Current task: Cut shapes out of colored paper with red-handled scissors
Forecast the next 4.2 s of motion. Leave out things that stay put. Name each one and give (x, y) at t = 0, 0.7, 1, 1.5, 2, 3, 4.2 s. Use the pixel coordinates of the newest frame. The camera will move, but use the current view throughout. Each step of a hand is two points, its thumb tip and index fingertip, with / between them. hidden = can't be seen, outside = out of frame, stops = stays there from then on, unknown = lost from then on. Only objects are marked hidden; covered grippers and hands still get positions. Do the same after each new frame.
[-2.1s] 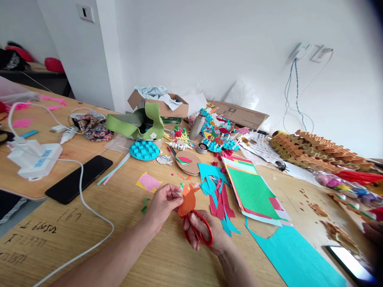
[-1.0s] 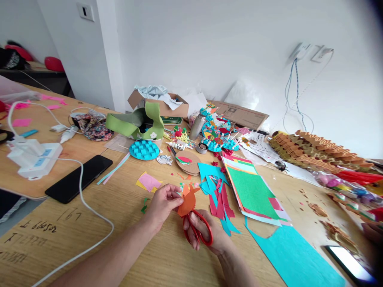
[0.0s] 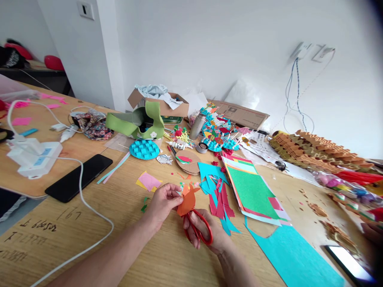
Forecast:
orange paper cutout: (187, 203) (187, 202) (187, 202) (187, 203) (187, 202) (188, 199) (183, 196)
right hand: (189, 212)/(184, 228) (190, 210)/(184, 228) (190, 211)/(184, 228) (190, 212)/(185, 228) (187, 215)/(186, 227) (187, 215)/(186, 225) (184, 218)/(185, 223)

